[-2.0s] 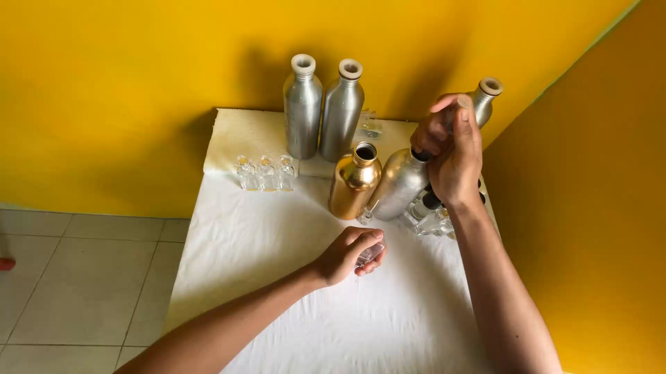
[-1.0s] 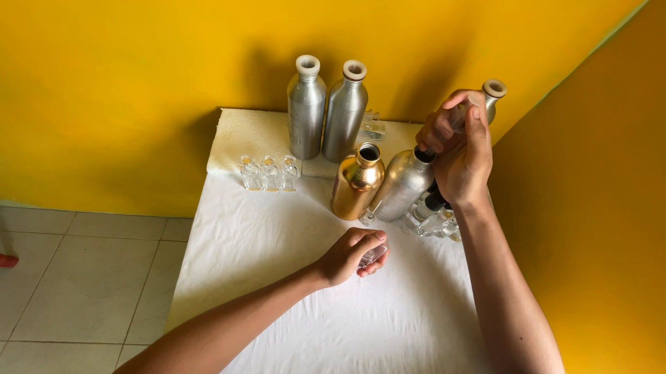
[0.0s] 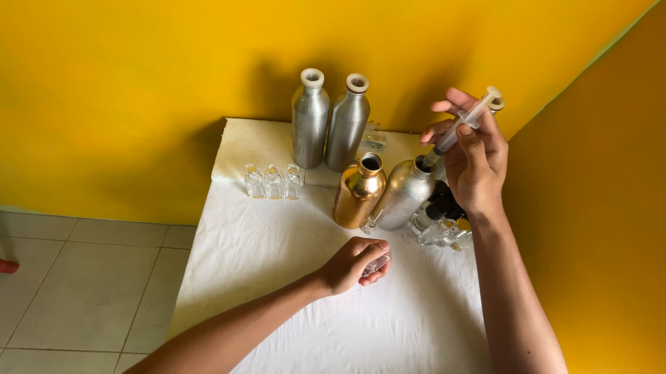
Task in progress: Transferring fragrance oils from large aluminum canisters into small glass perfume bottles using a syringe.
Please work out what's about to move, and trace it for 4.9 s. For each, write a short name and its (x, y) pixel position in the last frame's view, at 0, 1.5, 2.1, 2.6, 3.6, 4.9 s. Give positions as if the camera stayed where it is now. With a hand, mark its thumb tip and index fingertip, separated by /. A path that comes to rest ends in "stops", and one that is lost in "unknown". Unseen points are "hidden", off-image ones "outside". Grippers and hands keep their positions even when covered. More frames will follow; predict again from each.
clear plastic syringe: (459, 128) (427, 198) (426, 198) (419, 199) (403, 202) (395, 198)
small clear glass perfume bottle: (375, 265) (371, 259) (371, 259) (371, 257) (366, 253) (366, 250)
left hand: (387, 243)/(382, 272) (383, 239)/(380, 269) (383, 240)/(379, 269) (383, 239)/(378, 268) (372, 231)/(377, 265) (359, 230)/(380, 255)
right hand: (462, 125)/(455, 90) (474, 167)/(441, 211) (461, 166)/(441, 206) (449, 169)/(435, 204) (428, 182)/(412, 201) (425, 175)/(402, 208)

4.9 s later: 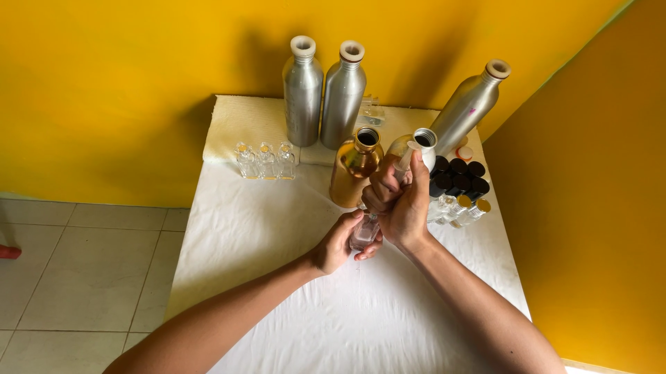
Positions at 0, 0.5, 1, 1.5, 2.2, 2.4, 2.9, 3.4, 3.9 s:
clear plastic syringe: (394, 177) (407, 173) (422, 178) (431, 164) (417, 167) (421, 167) (522, 111) (489, 92) (442, 114)
small clear glass perfume bottle: (364, 232) (366, 232) (370, 239) (380, 225) (381, 237) (381, 235) (374, 234) stops
left hand: (357, 211)/(379, 237) (367, 211)/(378, 245) (380, 217)/(378, 249) (386, 233)/(398, 225) (379, 223)/(396, 234) (379, 221)/(395, 235) (375, 220)/(388, 245) (376, 220)/(385, 243) (378, 217)/(387, 240)
right hand: (426, 151)/(402, 187) (457, 147)/(416, 184) (457, 141)/(435, 184) (471, 126)/(440, 173) (435, 147)/(416, 152) (447, 144)/(423, 148) (594, 78)/(553, 88) (525, 71)/(514, 77) (458, 98)/(434, 102)

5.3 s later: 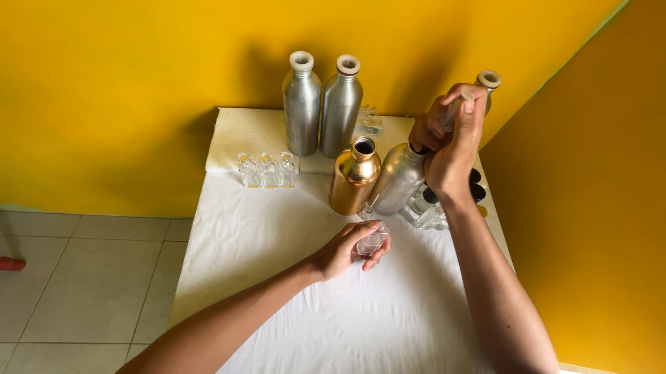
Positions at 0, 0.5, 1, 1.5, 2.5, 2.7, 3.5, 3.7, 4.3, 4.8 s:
clear plastic syringe: (446, 121) (460, 109) (527, 131) (440, 170) (432, 183) (429, 189) (402, 219) (401, 219) (404, 234) (379, 188)
left hand: (374, 223)/(385, 246) (374, 222)/(384, 246) (373, 223)/(379, 254) (372, 222)/(376, 254) (376, 232)/(398, 235) (376, 238)/(392, 238) (379, 262)/(389, 238) (367, 264)/(370, 238) (417, 235)/(433, 221) (390, 159)/(407, 182)
right hand: (470, 103)/(448, 100) (474, 104)/(471, 89) (576, 123)/(524, 109) (492, 137)/(454, 176) (465, 149)/(448, 180) (458, 159)/(439, 186) (384, 240)/(371, 232) (379, 249)/(373, 239) (378, 265)/(380, 257) (363, 257)/(356, 236)

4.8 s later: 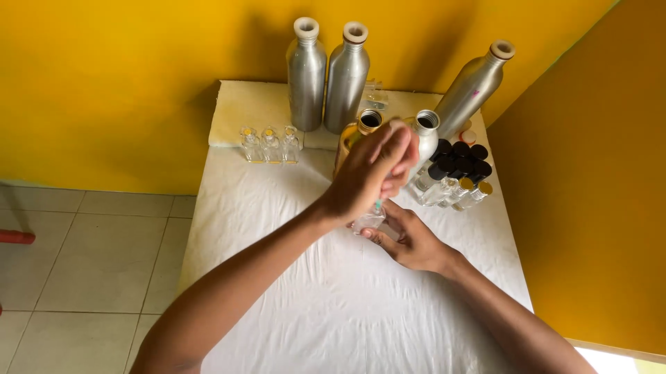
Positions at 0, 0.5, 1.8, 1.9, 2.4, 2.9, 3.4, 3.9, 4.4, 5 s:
clear plastic syringe: (388, 163) (361, 112) (382, 64) (384, 39) (384, 73) (380, 96) (382, 94) (381, 92) stops
small clear glass perfume bottle: (367, 219) (357, 204) (365, 206) (366, 205) (363, 204) (357, 202) stops
left hand: (400, 131)/(417, 157) (361, 72)/(373, 116) (389, 37)/(411, 48) (392, 21)/(417, 22) (392, 56)/(410, 65) (381, 86)/(411, 86) (384, 72)/(405, 89) (383, 67)/(401, 80) (383, 63)/(403, 67) (379, 61)/(400, 63)
right hand: (369, 236)/(362, 214) (351, 218)/(341, 196) (359, 211)/(350, 193) (360, 212)/(351, 196) (357, 213)/(347, 196) (350, 209)/(341, 196) (351, 210)/(341, 198) (352, 208)/(342, 195) stops

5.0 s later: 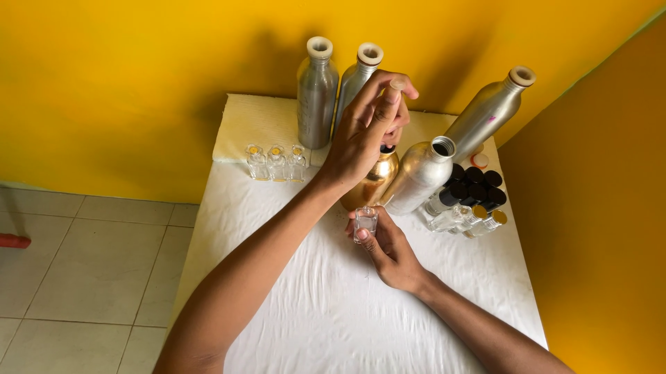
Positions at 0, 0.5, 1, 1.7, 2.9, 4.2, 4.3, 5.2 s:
clear plastic syringe: (391, 117) (389, 116) (397, 119) (388, 113) (355, 137) (368, 153) (372, 153) (375, 164)
small clear glass perfume bottle: (364, 224) (364, 224) (369, 217) (369, 217) (382, 228) (386, 247) (390, 245) (393, 244)
left hand: (393, 90)/(414, 93) (390, 89)/(410, 88) (404, 92)/(426, 96) (394, 89)/(423, 87) (326, 81)/(338, 146) (359, 99)/(359, 155) (362, 102)/(362, 157) (374, 120)/(369, 154)
right hand: (359, 232)/(349, 214) (357, 233)/(348, 215) (362, 225)/(355, 207) (361, 225)/(355, 209) (372, 237)/(366, 216) (400, 225)/(375, 233) (414, 221)/(375, 236) (414, 220)/(387, 227)

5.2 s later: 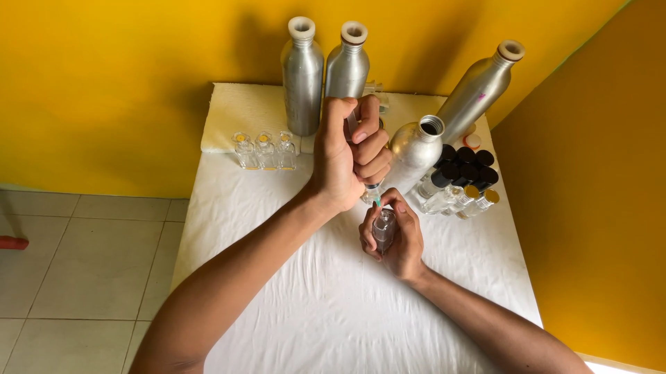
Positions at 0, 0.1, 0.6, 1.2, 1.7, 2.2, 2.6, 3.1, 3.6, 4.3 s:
clear plastic syringe: (360, 145) (361, 146) (365, 151) (386, 143) (384, 137) (391, 159) (398, 165) (404, 133) (380, 96) (369, 58)
small clear glass perfume bottle: (384, 229) (383, 229) (384, 228) (384, 225) (378, 227) (376, 229) (376, 230) (373, 220) (381, 213) (374, 218)
left hand: (357, 100)/(354, 135) (357, 102)/(354, 136) (367, 112)/(358, 134) (384, 108)/(396, 127) (382, 95)/(410, 113) (399, 119)/(405, 172) (408, 127)/(405, 177) (416, 114)/(455, 104) (382, 65)/(426, 63) (377, 26)/(408, 14)
right hand: (404, 203)/(378, 211) (402, 203)/(376, 212) (403, 204)/(377, 212) (405, 217)/(369, 220) (394, 223)/(361, 225) (392, 227)/(357, 220) (393, 230)/(356, 221) (385, 213)/(360, 200) (406, 194)/(364, 216) (391, 200)/(357, 221)

